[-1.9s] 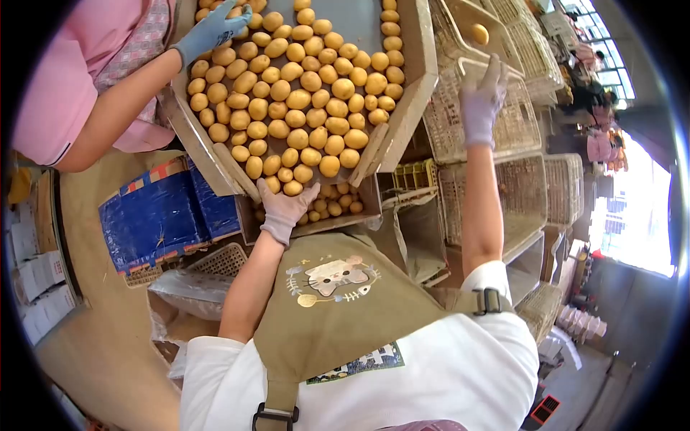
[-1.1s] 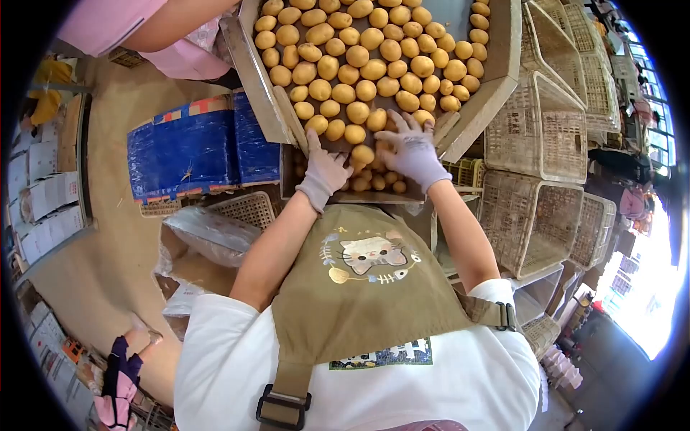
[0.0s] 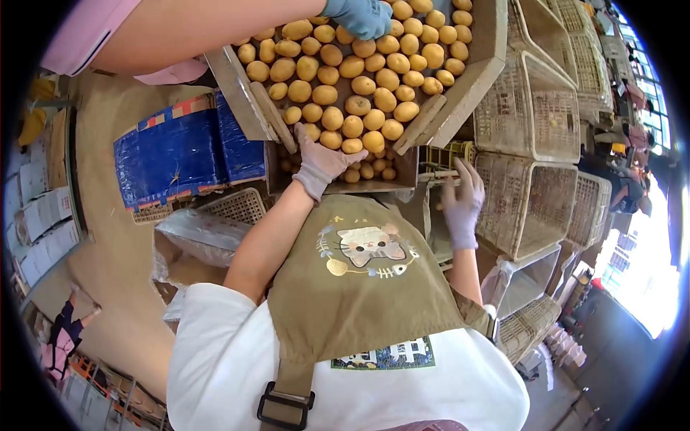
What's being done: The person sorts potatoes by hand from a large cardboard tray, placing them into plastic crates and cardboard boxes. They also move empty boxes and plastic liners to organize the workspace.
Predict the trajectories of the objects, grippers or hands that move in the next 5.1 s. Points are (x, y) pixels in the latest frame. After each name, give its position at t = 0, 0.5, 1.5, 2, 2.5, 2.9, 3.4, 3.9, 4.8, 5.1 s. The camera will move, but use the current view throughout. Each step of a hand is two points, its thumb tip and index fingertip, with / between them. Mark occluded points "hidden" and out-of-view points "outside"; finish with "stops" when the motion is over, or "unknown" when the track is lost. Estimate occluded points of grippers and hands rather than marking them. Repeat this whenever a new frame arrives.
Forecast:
yellow potato: hidden hidden hidden hidden hidden hidden hidden hidden (286, 110) (514, 104)
left hand: (297, 120)/(338, 114) (314, 131)/(331, 127) (294, 126)/(330, 120) (296, 127)/(338, 124) (293, 125)/(333, 120) (294, 128)/(334, 127) (296, 127)/(332, 120) (296, 130)/(324, 124) (306, 131)/(333, 119) (295, 128)/(328, 119)
right hand: (449, 180)/(457, 160) (357, 127)/(359, 91) (425, 84)/(429, 81) (291, 82)/(290, 67) (360, 94)/(353, 79) (306, 97)/(298, 82) (415, 71)/(417, 51) (294, 83)/(284, 65) (288, 123)/(279, 107) (496, 109)/(510, 98)

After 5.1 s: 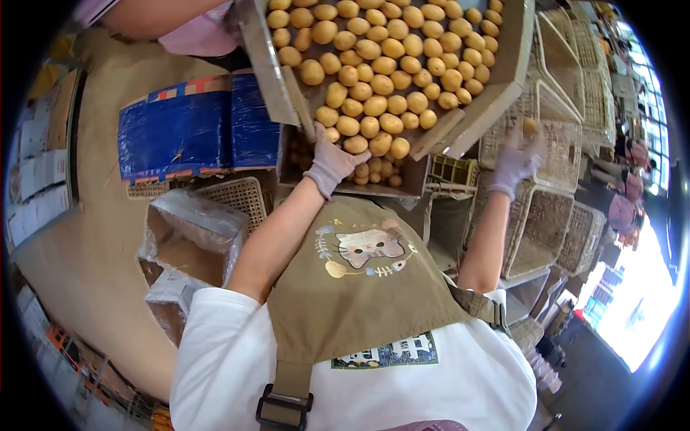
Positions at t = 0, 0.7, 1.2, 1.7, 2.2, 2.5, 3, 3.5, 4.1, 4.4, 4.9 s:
yellow potato: hidden hidden hidden hidden (402, 70) (391, 63) (454, 150) hidden hidden hidden hidden
left hand: (318, 119)/(349, 116) (329, 123)/(343, 118) (348, 124)/(351, 121) (325, 120)/(346, 120) (316, 112)/(348, 115) (317, 112)/(356, 114) (311, 111)/(353, 110) (319, 111)/(352, 118) (316, 119)/(353, 129) (323, 113)/(362, 113) (329, 122)/(350, 122)
right hand: (511, 130)/(526, 121) (369, 137)/(372, 107) (398, 134)/(396, 111) (371, 151)/(372, 128) (377, 145)/(379, 128) (388, 60)/(388, 39) (444, 150)/(456, 133) (396, 140)/(402, 117) (368, 141)/(370, 102) (375, 146)/(374, 106) (390, 126)/(390, 103)

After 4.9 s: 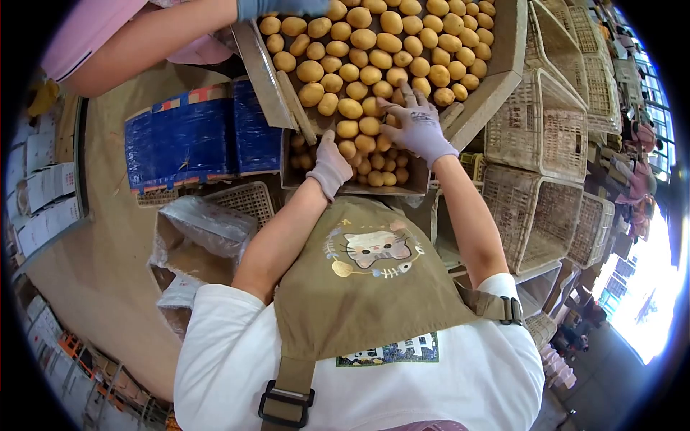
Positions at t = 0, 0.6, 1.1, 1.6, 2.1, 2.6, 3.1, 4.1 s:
left hand: (328, 124)/(350, 122) (316, 117)/(351, 118) (318, 118)/(356, 116) (327, 120)/(353, 121) (322, 118)/(347, 124) (316, 117)/(349, 115) (320, 120)/(353, 118) (338, 111)/(367, 109)
right hand: (387, 124)/(386, 101) (392, 96)/(391, 77) (387, 98)/(387, 81) (387, 132)/(391, 107) (355, 117)/(349, 99) (372, 154)/(359, 125) (416, 125)/(417, 108) (546, 205)/(543, 197)

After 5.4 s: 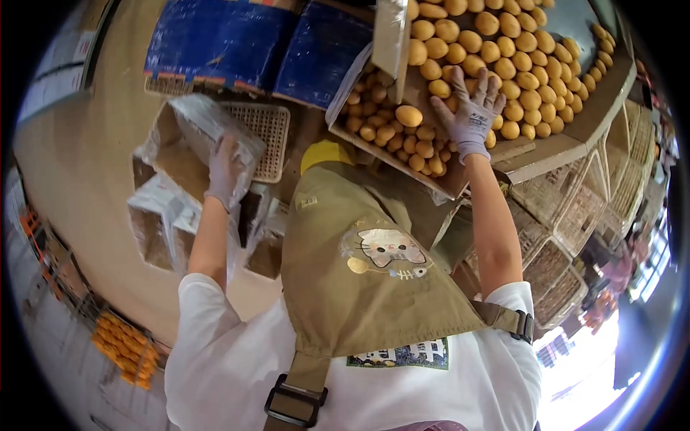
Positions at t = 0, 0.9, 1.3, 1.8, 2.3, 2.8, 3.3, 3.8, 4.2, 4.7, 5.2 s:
cardboard box with clear plastic liner: (199, 149) (210, 156) (214, 160) (229, 178) (260, 160) (290, 148) (300, 119) (300, 128) (380, 133) (398, 145) (398, 145)
left hand: (228, 135)/(231, 135) (251, 170)/(241, 178) (249, 183)/(249, 185) (284, 232)/(274, 240) (321, 245)/(312, 248) (348, 244)/(343, 242) (320, 206)/(312, 206) (264, 211)/(265, 208) (324, 142)/(326, 143) (419, 89)/(416, 111) (415, 76)/(450, 102)

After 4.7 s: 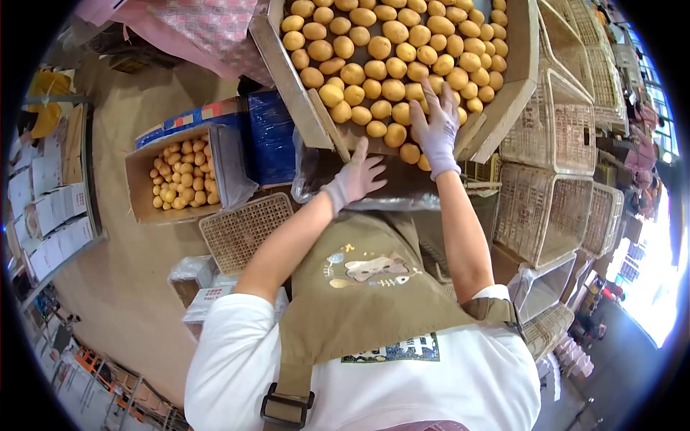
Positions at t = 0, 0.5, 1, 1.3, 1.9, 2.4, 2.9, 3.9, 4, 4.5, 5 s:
yellow potato: hidden (381, 129) (404, 131) (518, 191) hidden hidden hidden hidden hidden hidden hidden
large yellow potato: hidden hidden hidden hidden hidden hidden hidden (476, 84) (496, 117) (557, 284) hidden
yellow potato: hidden hidden hidden hidden hidden hidden (459, 111) (476, 110) (486, 148) hidden hidden
left hand: (360, 136)/(374, 149) (350, 129)/(392, 128) (351, 132)/(393, 126) (358, 131)/(389, 128) (357, 130)/(392, 128) (357, 136)/(395, 130) (360, 134)/(401, 126) (357, 134)/(398, 120) (360, 135)/(399, 120) (381, 129)/(409, 122) (373, 137)/(398, 125)
right hand: (401, 112)/(412, 89) (405, 203)/(407, 185) (404, 142)/(401, 122) (525, 195)/(519, 176) (477, 187)/(485, 170) (403, 142)/(404, 108) (451, 120)/(452, 113) (491, 102)/(479, 69) (510, 141)/(494, 96) (561, 292)/(563, 270) (472, 184)/(475, 164)

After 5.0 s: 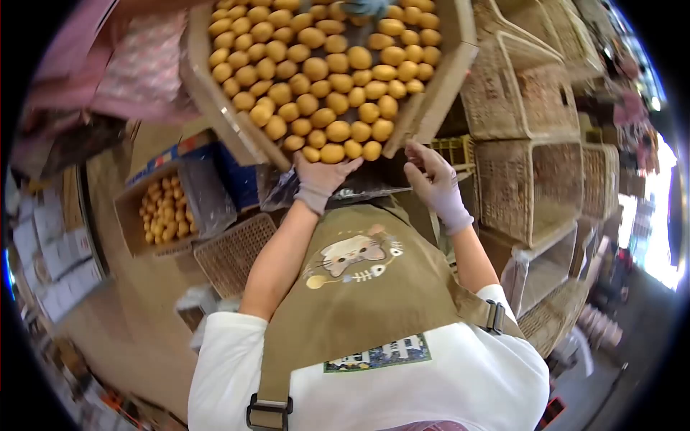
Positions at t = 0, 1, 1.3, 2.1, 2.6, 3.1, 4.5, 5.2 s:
yellow potato: hidden (378, 129) (373, 134) (562, 275) hidden hidden hidden hidden
left hand: (302, 142)/(331, 126) (297, 147)/(331, 129) (291, 146)/(331, 127) (303, 140)/(338, 127) (302, 146)/(340, 134) (290, 146)/(321, 142) (310, 147)/(325, 142) (289, 146)/(331, 133)
right hand: (409, 167)/(410, 145) (382, 142)/(386, 136) (372, 149)/(375, 130) (552, 234)/(552, 230) (368, 178)/(364, 155) (351, 130)/(354, 106) (363, 135)/(356, 114) (445, 184)/(447, 174)

